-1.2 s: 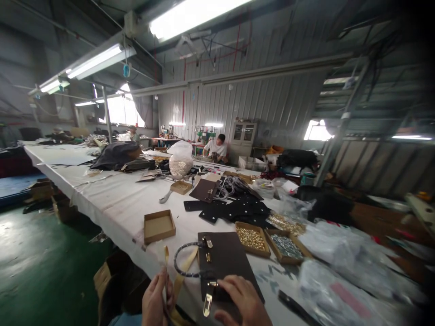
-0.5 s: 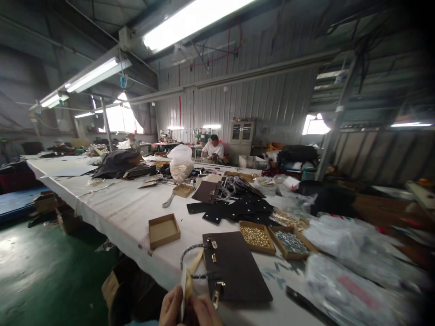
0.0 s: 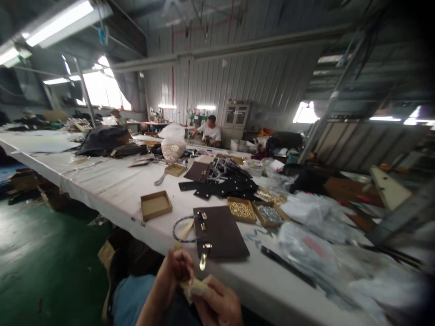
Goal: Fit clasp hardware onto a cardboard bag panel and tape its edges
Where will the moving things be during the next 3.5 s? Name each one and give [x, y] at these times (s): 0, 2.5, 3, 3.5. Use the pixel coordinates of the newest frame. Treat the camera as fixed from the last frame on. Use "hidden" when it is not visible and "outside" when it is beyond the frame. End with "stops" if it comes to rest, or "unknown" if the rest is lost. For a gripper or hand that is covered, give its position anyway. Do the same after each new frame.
dark brown bag panel with handle and gold clasp: [219, 234] hidden [215, 219] [202, 242]
beige tape strip: [188, 279] [176, 236] stops

